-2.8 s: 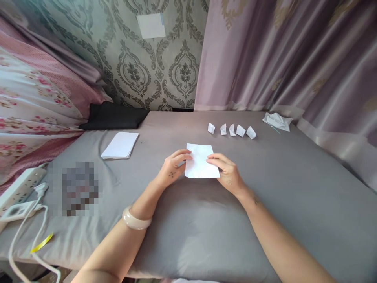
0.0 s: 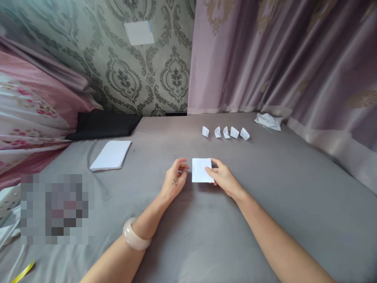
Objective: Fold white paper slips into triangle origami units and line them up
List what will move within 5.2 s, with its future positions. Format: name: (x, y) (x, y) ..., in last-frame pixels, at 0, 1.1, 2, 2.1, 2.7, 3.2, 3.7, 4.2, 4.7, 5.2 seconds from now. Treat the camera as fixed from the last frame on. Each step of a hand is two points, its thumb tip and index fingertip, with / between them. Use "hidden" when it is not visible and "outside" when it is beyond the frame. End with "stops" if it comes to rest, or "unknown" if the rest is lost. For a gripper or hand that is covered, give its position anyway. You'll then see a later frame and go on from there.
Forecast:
left hand: (186, 171)/(187, 161) (191, 179)/(195, 178) (190, 170)/(191, 177) (190, 171)/(190, 176) (189, 170)/(188, 177) (190, 170)/(188, 177) (189, 170)/(188, 178) (189, 170)/(187, 178) (191, 171)/(194, 172) (188, 174)/(194, 171)
right hand: (205, 167)/(208, 160) (210, 180)/(201, 178) (201, 168)/(208, 176) (201, 167)/(208, 175) (203, 166)/(207, 173) (203, 167)/(208, 175) (202, 166)/(208, 174) (202, 167)/(208, 175) (203, 168)/(198, 169) (190, 190)/(192, 174)

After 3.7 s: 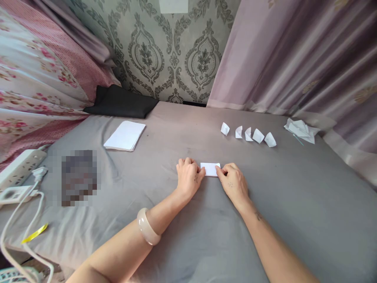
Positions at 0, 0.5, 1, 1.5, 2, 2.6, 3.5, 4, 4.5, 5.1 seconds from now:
left hand: (203, 168)/(199, 176) (202, 169)/(198, 175) (204, 170)/(207, 171) (201, 173)/(207, 170) (199, 174)/(206, 169) (206, 173)/(207, 171) (204, 174)/(202, 171) (203, 171)/(205, 172) (196, 175)/(208, 163) (195, 175)/(202, 170)
right hand: (218, 167)/(222, 177) (217, 168)/(222, 177) (219, 169)/(213, 169) (201, 191)/(206, 173) (207, 187)/(209, 174) (220, 182)/(218, 179) (222, 175)/(233, 155) (222, 174)/(221, 160) (222, 172)/(212, 170) (213, 179)/(206, 173)

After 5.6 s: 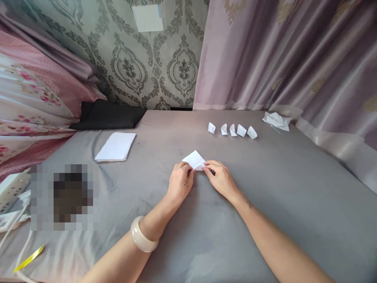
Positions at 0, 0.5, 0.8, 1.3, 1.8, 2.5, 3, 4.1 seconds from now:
right hand: (205, 168)/(202, 171) (205, 166)/(204, 171) (206, 166)/(205, 170) (205, 166)/(205, 169) (205, 166)/(205, 168) (205, 167)/(207, 167) (205, 166)/(206, 167) (212, 166)/(212, 167)

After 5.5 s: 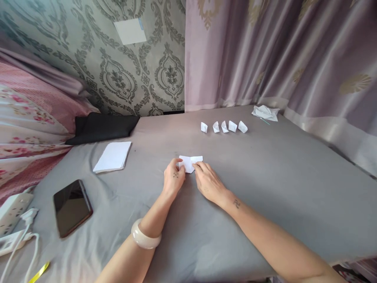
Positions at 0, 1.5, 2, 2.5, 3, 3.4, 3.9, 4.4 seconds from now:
left hand: (183, 168)/(184, 162) (191, 165)/(192, 168) (190, 164)/(190, 167) (189, 163)/(190, 167) (188, 165)/(186, 168) stops
right hand: (198, 173)/(191, 166) (210, 169)/(196, 171) (211, 170)/(195, 166) (209, 170)/(195, 170) (207, 169)/(195, 171) (204, 169)/(195, 172) (203, 169)/(198, 176) (203, 169)/(194, 174)

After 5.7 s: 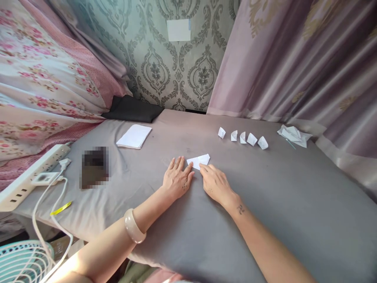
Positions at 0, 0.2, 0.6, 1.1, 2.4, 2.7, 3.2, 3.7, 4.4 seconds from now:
left hand: (191, 172)/(192, 162) (192, 173)/(196, 168) (197, 168)/(195, 171) (195, 165)/(197, 158) (198, 163)/(198, 165) (198, 163)/(199, 166) (195, 166)/(197, 169) (189, 173)/(194, 174) (190, 179)/(195, 178)
right hand: (206, 175)/(197, 172) (200, 182)/(195, 175) (203, 172)/(200, 175) (209, 166)/(209, 159) (206, 165)/(203, 166) (207, 165)/(202, 166) (210, 169)/(203, 168) (206, 171)/(201, 166) (207, 171)/(207, 166)

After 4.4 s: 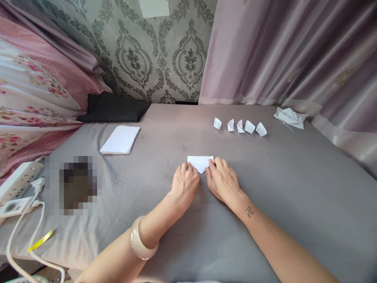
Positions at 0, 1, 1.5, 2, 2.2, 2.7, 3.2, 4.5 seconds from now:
left hand: (190, 180)/(195, 178) (198, 162)/(200, 158) (198, 161)/(199, 163) (195, 166)/(194, 168) (194, 164)/(192, 166) (192, 161)/(188, 166) (192, 161)/(188, 166) (190, 172)/(196, 170)
right hand: (207, 168)/(207, 162) (211, 165)/(207, 160) (216, 162)/(208, 164) (210, 168)/(208, 170) (212, 165)/(210, 169) (211, 165)/(214, 170) (211, 165)/(216, 172) (200, 175)/(197, 164)

